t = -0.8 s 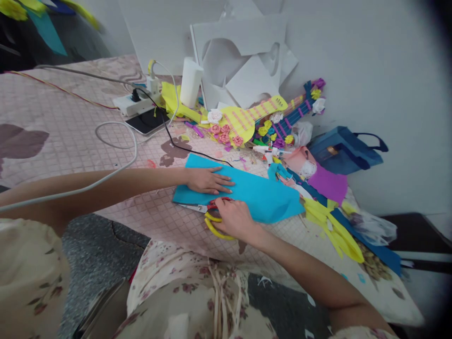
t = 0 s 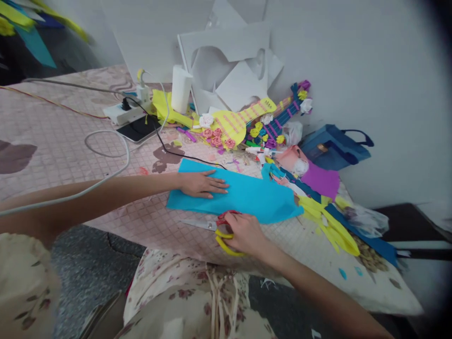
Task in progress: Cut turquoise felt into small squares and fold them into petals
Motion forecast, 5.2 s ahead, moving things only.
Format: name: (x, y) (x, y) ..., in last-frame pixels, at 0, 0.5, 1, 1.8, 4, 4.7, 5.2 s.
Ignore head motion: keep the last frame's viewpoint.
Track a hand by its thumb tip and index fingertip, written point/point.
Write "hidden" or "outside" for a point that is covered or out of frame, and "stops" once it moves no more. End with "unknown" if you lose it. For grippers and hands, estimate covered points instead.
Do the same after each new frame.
scissors with red and yellow handles: (220, 230) (265, 178) (261, 174) (332, 142) (304, 171) (307, 173) (328, 160)
wide turquoise felt sheet: (244, 188) (244, 188) (244, 181) (284, 155) (332, 180) (331, 177) (316, 171)
long turquoise felt strip: (251, 207) (251, 207) (251, 207) (301, 186) (273, 231) stops
left hand: (212, 199)/(229, 194) (227, 198)/(234, 191) (227, 196)/(229, 196) (223, 208)/(224, 209) (242, 212)/(237, 208) (238, 198)/(236, 199) (238, 199)/(236, 202)
right hand: (220, 235)/(224, 221) (259, 181)/(260, 174) (257, 177)/(257, 172) (308, 151)/(310, 147) (304, 170)/(307, 168) (305, 172)/(309, 173) (324, 158)/(324, 158)

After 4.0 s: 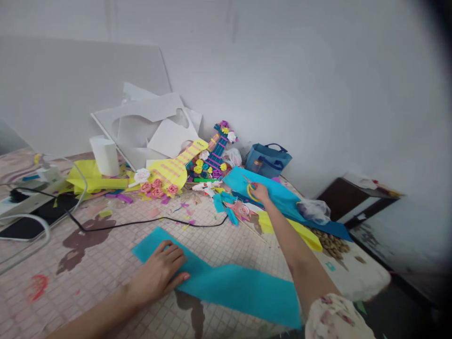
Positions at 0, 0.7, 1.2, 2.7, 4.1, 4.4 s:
scissors with red and yellow handles: (251, 190) (252, 191) (262, 175) (246, 202) stops
wide turquoise felt sheet: (270, 191) (267, 189) (257, 188) (259, 192) stops
long turquoise felt strip: (222, 284) (219, 281) (222, 285) (218, 284) (200, 247) (195, 246)
left hand: (190, 273)/(188, 268) (185, 256)/(186, 256) (186, 255)/(188, 258) (179, 249)/(181, 251) (150, 179)/(148, 179) (143, 178)/(142, 178)
right hand: (251, 188)/(254, 185) (252, 190)/(256, 189) (261, 173)/(261, 173) (245, 198)/(246, 196) (216, 257)/(212, 236) (220, 261)/(212, 248)

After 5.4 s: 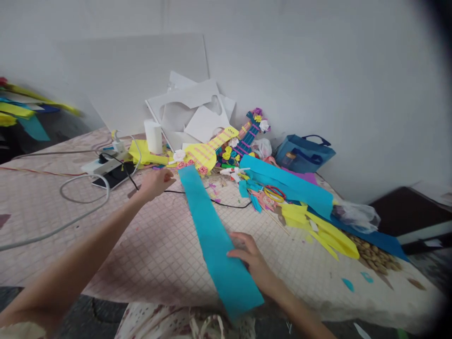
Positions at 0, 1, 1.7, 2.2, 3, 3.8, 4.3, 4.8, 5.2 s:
long turquoise felt strip: (214, 240) (205, 229) (219, 216) (235, 203) (220, 223) (211, 231) (209, 231) (208, 229) (207, 226)
left hand: (176, 180)/(174, 179) (191, 185)/(190, 178) (216, 201)/(215, 209) (221, 215)/(217, 220) (216, 206)/(218, 212) (218, 201)/(213, 200) (218, 204)/(213, 193) (216, 197)/(211, 202) (214, 195)/(209, 202)
right hand: (232, 265)/(226, 256) (217, 210)/(213, 218) (230, 203)/(228, 200) (252, 191)/(253, 185) (236, 198)/(232, 195) (230, 203)/(227, 200) (226, 206)/(223, 203) (231, 201)/(229, 205) (227, 204)/(228, 208)

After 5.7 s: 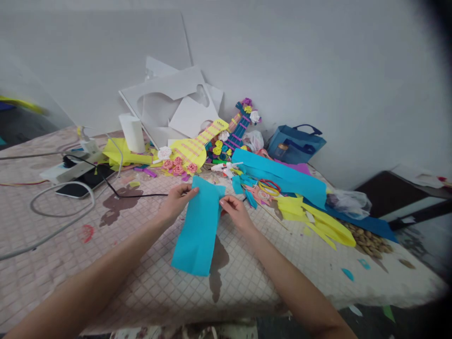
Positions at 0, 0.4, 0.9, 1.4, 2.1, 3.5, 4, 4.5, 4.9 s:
left hand: (200, 189)/(195, 197) (201, 190)/(198, 198) (209, 199)/(205, 198) (201, 195)/(200, 194) (207, 199)/(202, 204) (210, 203)/(209, 204) (207, 198)/(205, 204) (210, 203)/(207, 208) (205, 196)/(202, 207)
right hand: (221, 202)/(220, 205) (224, 200)/(223, 207) (224, 201)/(226, 205) (222, 197)/(219, 196) (225, 196)/(221, 193) (217, 200)/(220, 209) (219, 203)/(218, 196) (220, 202)/(217, 201) (221, 201)/(218, 201)

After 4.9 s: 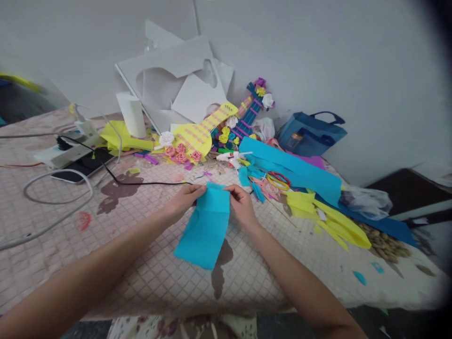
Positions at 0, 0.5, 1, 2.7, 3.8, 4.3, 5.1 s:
long turquoise felt strip: (205, 229) (205, 229) (204, 229) (196, 234) stops
left hand: (209, 187)/(205, 199) (208, 184)/(199, 199) (212, 200)/(214, 185) (208, 190)/(202, 195) (210, 188)/(203, 175) (210, 187)/(202, 194) (210, 185)/(197, 193)

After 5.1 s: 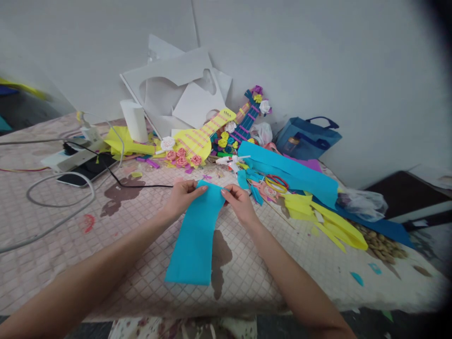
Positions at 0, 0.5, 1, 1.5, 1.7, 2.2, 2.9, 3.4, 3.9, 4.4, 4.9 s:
long turquoise felt strip: (196, 234) (195, 234) (195, 233) (195, 233) (195, 233) (195, 233) (200, 230) (223, 203) (225, 202) (212, 212) (208, 221)
left hand: (209, 188)/(198, 195) (207, 185)/(201, 191) (207, 185)/(201, 190) (206, 184)/(200, 189) (206, 184)/(200, 189) (204, 183)/(199, 188) (207, 185)/(206, 190) (214, 216)/(217, 214) (205, 222)/(210, 216) (192, 224)/(204, 210) (174, 242)/(197, 227)
right hand: (223, 191)/(223, 196) (223, 191)/(223, 196) (223, 190)/(222, 196) (222, 192)/(222, 195) (221, 192)/(223, 197) (216, 196)/(216, 190) (216, 195)/(215, 193) (243, 180)/(243, 178) (248, 179)/(250, 179) (237, 187)/(241, 189) (235, 194)/(237, 196)

